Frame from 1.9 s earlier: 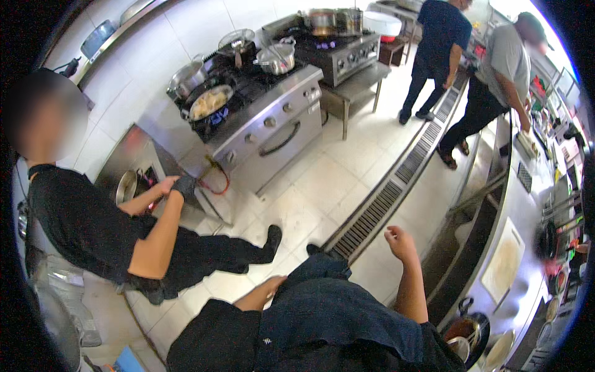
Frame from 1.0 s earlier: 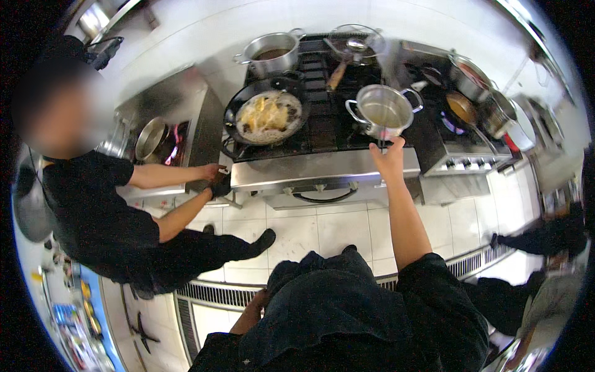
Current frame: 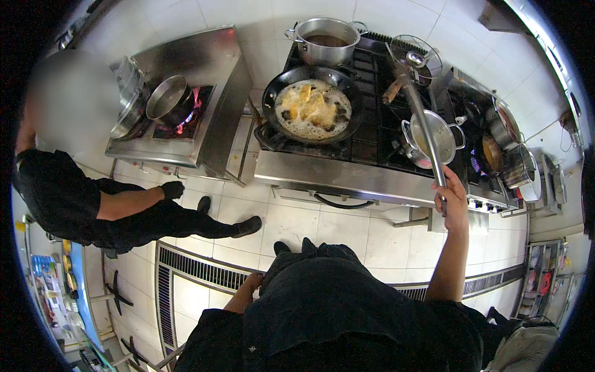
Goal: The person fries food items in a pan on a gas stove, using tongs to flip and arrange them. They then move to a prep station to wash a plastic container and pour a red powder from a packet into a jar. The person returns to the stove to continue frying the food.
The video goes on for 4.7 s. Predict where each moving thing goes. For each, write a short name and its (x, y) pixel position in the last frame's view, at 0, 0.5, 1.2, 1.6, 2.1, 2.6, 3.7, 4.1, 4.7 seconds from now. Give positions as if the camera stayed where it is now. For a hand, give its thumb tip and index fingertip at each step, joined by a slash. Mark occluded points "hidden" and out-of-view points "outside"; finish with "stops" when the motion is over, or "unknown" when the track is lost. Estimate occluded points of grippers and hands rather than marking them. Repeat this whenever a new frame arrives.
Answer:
long metal tongs: (421, 126) (366, 114) (375, 119) (368, 126) (367, 129) (376, 130) (357, 136) (366, 135) (353, 141)
left hand: (265, 278)/(265, 277) (268, 275)/(267, 274) (269, 282)/(270, 281) (269, 285)/(272, 284) stops
right hand: (441, 185)/(442, 167) (409, 143)/(406, 131) (420, 141)/(415, 135) (413, 140)/(407, 134) (407, 146)/(403, 145) (423, 150)/(417, 148) (395, 159)/(390, 147) (418, 160)/(411, 145) (402, 169)/(388, 152)

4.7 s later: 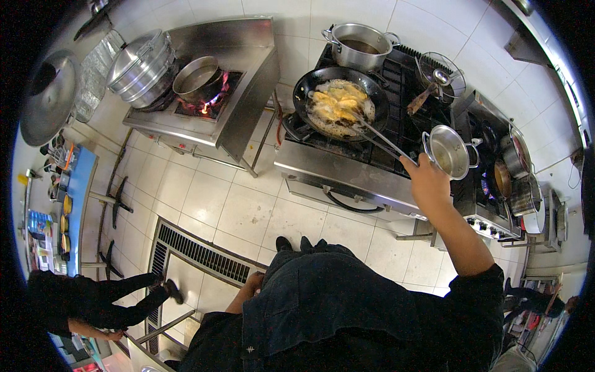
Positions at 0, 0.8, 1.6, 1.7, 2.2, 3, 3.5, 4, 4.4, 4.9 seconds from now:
long metal tongs: (379, 140) (388, 124) (408, 94) (408, 92) (409, 95) (402, 106) (406, 126) (400, 137) (403, 132) (420, 124)
golden battered piece: hidden (328, 111) (353, 88) (354, 85) (372, 85) (363, 98) (362, 101) (362, 101) (362, 101) hidden
golden battered piece: hidden hidden hidden hidden hidden (343, 119) (343, 119) (343, 119) (343, 121) (369, 105)
right hand: (418, 176)/(407, 158) (435, 145)/(431, 134) (456, 106)/(452, 102) (456, 103)/(452, 100) (448, 110)/(448, 110) (435, 122)/(434, 114) (451, 142)/(446, 133) (437, 152)/(436, 142) (448, 154)/(443, 138) (464, 148)/(462, 141)

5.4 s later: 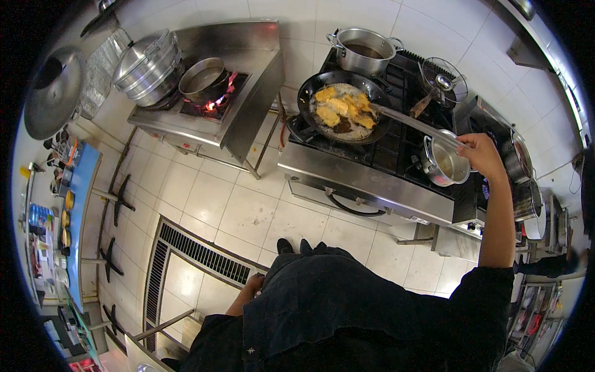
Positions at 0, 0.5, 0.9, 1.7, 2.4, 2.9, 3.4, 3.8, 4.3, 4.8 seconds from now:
long metal tongs: (418, 126) (386, 143) (374, 137) (376, 138) (402, 153) (386, 139) (378, 137) (379, 128) (372, 127) (380, 126)
golden battered piece: (327, 116) (327, 116) (324, 104) (326, 106) hidden hidden hidden hidden hidden hidden
right hand: (463, 148)/(460, 139) (424, 163)/(420, 159) (413, 158)/(410, 157) (412, 165)/(411, 153) (445, 184)/(444, 170) (418, 166)/(420, 157) (407, 163)/(408, 153) (413, 157)/(415, 147) (403, 149)/(402, 152) (412, 148)/(409, 147)

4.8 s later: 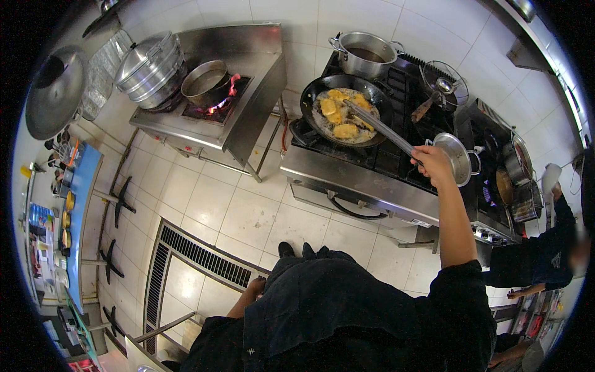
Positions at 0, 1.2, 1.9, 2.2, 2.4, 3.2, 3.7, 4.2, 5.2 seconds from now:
long metal tongs: (383, 129) (389, 135) (391, 136) (385, 141) (381, 135) (408, 136) (398, 132) (369, 144) (370, 137)
golden battered piece: (330, 110) (330, 110) (330, 110) (330, 110) (330, 110) (371, 96) (356, 91) (328, 108) (331, 109)
right hand: (415, 152)/(412, 150) (416, 162)/(414, 149) (425, 163)/(424, 158) (414, 162)/(411, 158) (412, 158)/(412, 150) (435, 177)/(437, 167) (428, 176)/(428, 167) (405, 182)/(402, 176) (408, 167)/(404, 154)

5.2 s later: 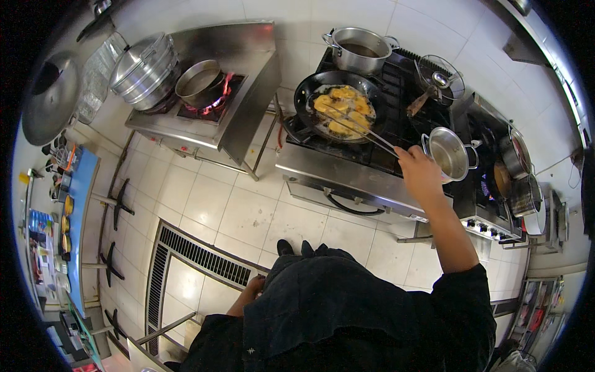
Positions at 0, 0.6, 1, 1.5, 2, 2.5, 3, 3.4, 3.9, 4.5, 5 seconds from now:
long metal tongs: (363, 132) (387, 132) (380, 126) (369, 138) (374, 159) (401, 157) (391, 149) (390, 149) (378, 144) (381, 139) (386, 141)
right hand: (403, 162)/(398, 148) (419, 159)/(417, 158) (414, 154)/(414, 148) (408, 181)/(407, 167) (420, 199)/(417, 185) (447, 187)/(446, 177) (431, 169)/(428, 170) (430, 171)/(425, 172) (420, 174)/(413, 172) (417, 173)/(417, 166) (425, 166)/(421, 162)

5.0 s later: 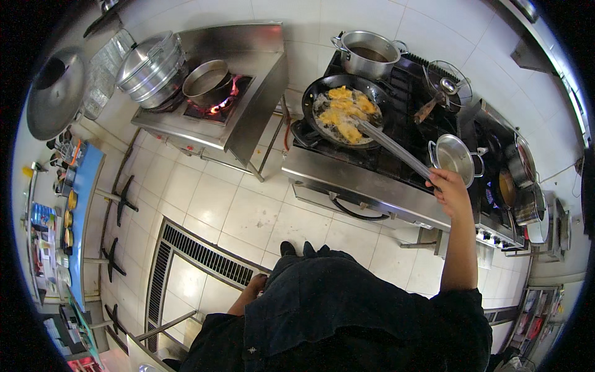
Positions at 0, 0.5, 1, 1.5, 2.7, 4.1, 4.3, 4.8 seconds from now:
long metal tongs: (394, 149) (384, 142) (360, 144) (373, 150) (380, 147) (404, 155) (406, 162) (416, 144)
right hand: (432, 175)/(429, 171) (415, 170)/(416, 158) (398, 188)/(395, 173) (402, 194)/(399, 176) (415, 184)/(409, 172) (446, 191)/(444, 179) (452, 195)/(448, 184) (456, 191)/(454, 180)

